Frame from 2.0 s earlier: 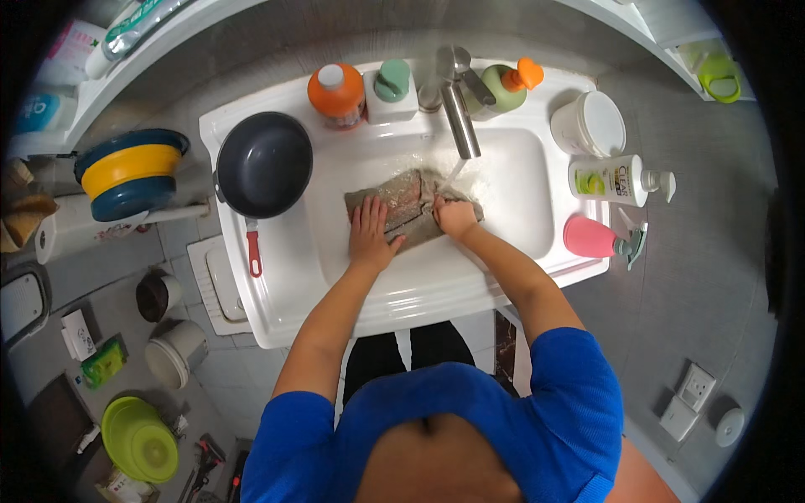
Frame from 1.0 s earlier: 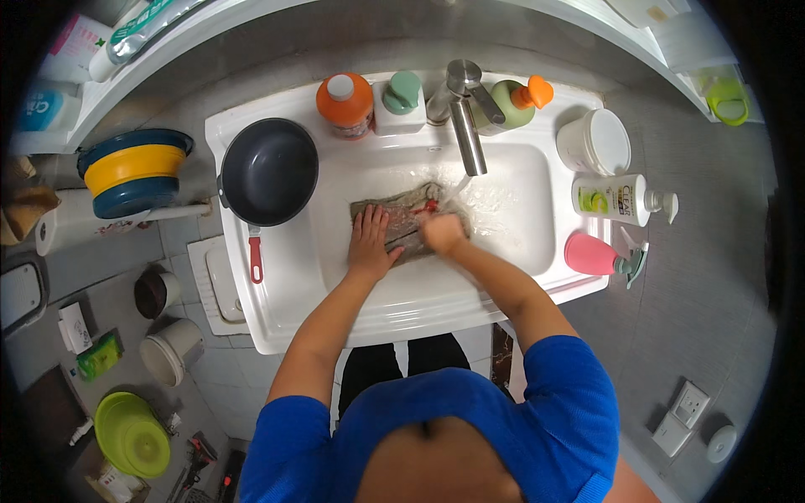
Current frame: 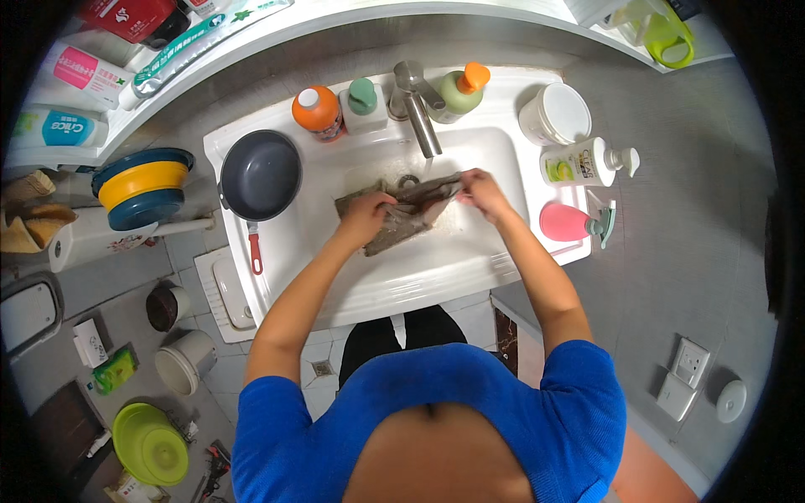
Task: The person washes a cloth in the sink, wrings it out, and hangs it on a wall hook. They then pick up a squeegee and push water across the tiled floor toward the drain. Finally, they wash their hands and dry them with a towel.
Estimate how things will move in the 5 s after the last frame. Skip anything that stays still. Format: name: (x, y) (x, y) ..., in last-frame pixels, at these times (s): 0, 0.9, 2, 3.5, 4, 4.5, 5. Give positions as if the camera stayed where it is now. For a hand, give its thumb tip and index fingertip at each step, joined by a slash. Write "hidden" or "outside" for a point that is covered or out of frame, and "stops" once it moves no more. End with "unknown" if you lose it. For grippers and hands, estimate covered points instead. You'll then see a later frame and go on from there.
grey-brown patterned cloth: (409, 210) (401, 234) (389, 198) (395, 215) (412, 209) (399, 203) (409, 222)
left hand: (388, 209)/(390, 200) (347, 284)/(359, 278) (321, 192)/(328, 179) (393, 231)/(392, 189) (375, 182)/(373, 181) (401, 224)/(396, 210) (401, 204)/(411, 203)
right hand: (461, 179)/(459, 180) (470, 275)/(469, 266) (509, 179)/(501, 174) (406, 228)/(422, 210) (466, 196)/(474, 196) (434, 189)/(442, 191) (432, 191)/(424, 185)

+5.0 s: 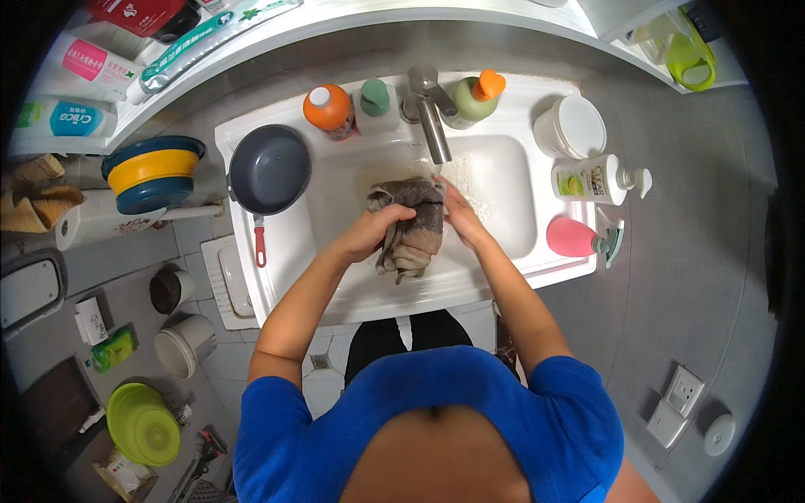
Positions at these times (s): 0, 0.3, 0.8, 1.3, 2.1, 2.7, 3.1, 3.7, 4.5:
grey-brown patterned cloth: (413, 226) (378, 223) (399, 223) (403, 218) (390, 212) (404, 206) (401, 216) (408, 213) (387, 209)
left hand: (404, 210)/(416, 209) (349, 198)/(360, 199) (367, 223)/(357, 206) (377, 224)/(365, 202) (386, 184)/(408, 195) (379, 217)/(367, 205) (393, 192)/(407, 199) (381, 201)/(375, 202) (379, 189)/(394, 197)
right hand: (438, 196)/(431, 190) (439, 212)/(431, 216) (436, 221)/(439, 196) (436, 233)/(440, 205) (382, 239)/(381, 215) (444, 210)/(448, 186) (400, 228)/(401, 208) (439, 201)/(449, 194) (385, 224)/(390, 216)

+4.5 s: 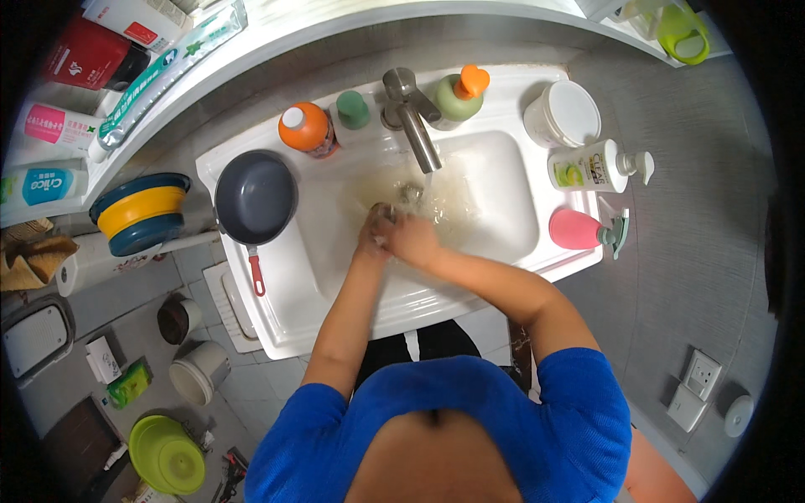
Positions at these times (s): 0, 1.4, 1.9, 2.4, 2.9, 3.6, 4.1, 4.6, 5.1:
grey-brown patterned cloth: (384, 220) (401, 222) (398, 216) (406, 217) (396, 228) (389, 217) (418, 211) (419, 245) (438, 226)
left hand: (373, 200)/(389, 206) (379, 223)/(374, 216) (377, 206)/(396, 206) (383, 224)/(384, 218) (384, 204)/(401, 211) (368, 231)/(357, 222) (401, 226)/(394, 203) (416, 209)/(407, 186) (373, 177)/(370, 162)
right hand: (382, 236)/(386, 227) (440, 216)/(436, 195) (381, 252)/(379, 235) (431, 207)/(435, 191) (407, 221)/(402, 213) (425, 210)/(425, 200) (455, 215)/(428, 188) (418, 237)/(406, 239) (458, 239)/(432, 239)

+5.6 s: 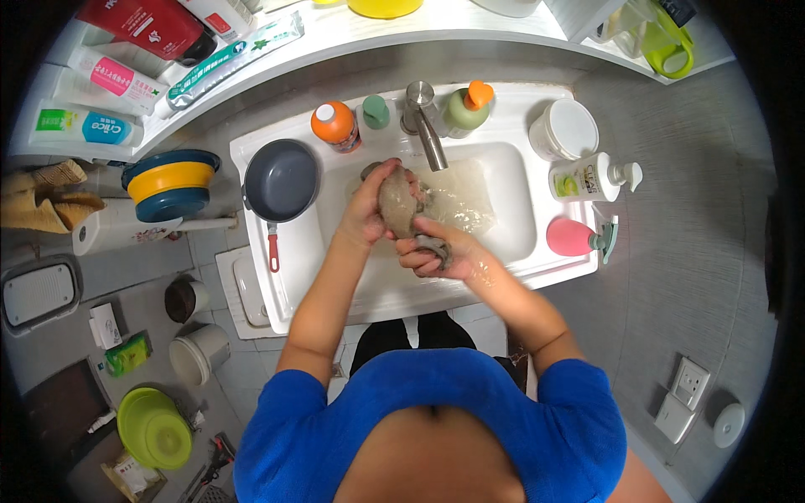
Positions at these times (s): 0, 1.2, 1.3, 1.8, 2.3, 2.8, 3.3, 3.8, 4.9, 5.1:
grey-brown patterned cloth: (402, 209) (379, 239) (381, 241) (383, 239) (320, 319) (296, 365) (290, 383) (291, 400) (297, 384) (299, 387)
left hand: (387, 165)/(402, 165) (352, 180)/(363, 161) (363, 180)/(375, 163) (378, 207)/(376, 205) (304, 299)/(301, 294) (267, 344)/(271, 340) (262, 368)/(264, 362) (263, 389)/(265, 385) (270, 371)/(272, 368) (273, 372)/(274, 369)
right hand: (420, 221)/(391, 238) (404, 232)/(370, 255) (381, 259)/(378, 271) (377, 257)/(384, 245) (417, 211)/(414, 216) (401, 211)/(401, 208) (320, 276)/(306, 272) (343, 268)/(334, 262) (330, 304)/(314, 300) (311, 294)/(295, 284)

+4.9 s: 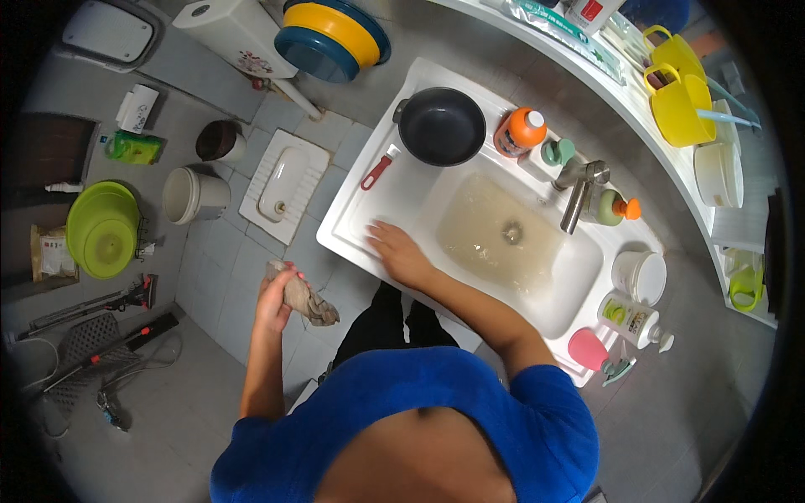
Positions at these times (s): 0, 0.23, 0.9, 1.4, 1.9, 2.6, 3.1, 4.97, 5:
grey-brown patterned cloth: (306, 299) (306, 304) (307, 310) (317, 301) (439, 241) (543, 305) (446, 327) (56, 96) (79, 76)
left hand: (291, 270)/(292, 267) (293, 273)/(293, 270) (296, 280)/(296, 277) (306, 268)/(307, 264) (426, 207)/(436, 201) (522, 316)/(544, 264) (438, 259)/(471, 217) (60, 120)/(68, 90) (71, 104)/(78, 79)
right hand: (389, 254)/(379, 240) (377, 233)/(371, 213) (497, 246)/(502, 232) (519, 263)/(522, 243) (464, 274)/(476, 239) (577, 290)/(557, 290) (528, 375)/(562, 286) unknown

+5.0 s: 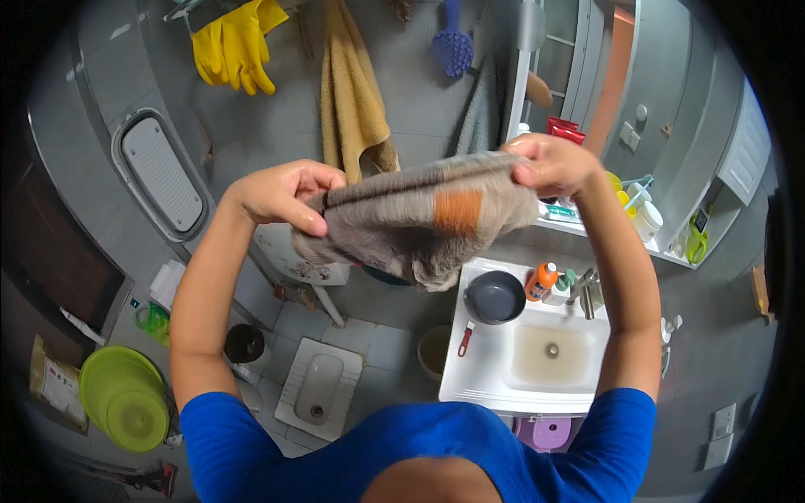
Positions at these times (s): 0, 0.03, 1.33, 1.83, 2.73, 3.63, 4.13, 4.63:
grey-brown patterned cloth: (415, 216) (413, 216) (401, 99) (406, 42) (408, 52) (398, 20) (367, 33) (323, 55)
left hand: (335, 238)/(334, 215) (331, 232)/(330, 212) (252, 9)/(264, 14) outside outside outside unknown
right hand: (501, 177)/(499, 193) (488, 180)/(491, 190) outside/(502, 2) outside outside outside unknown

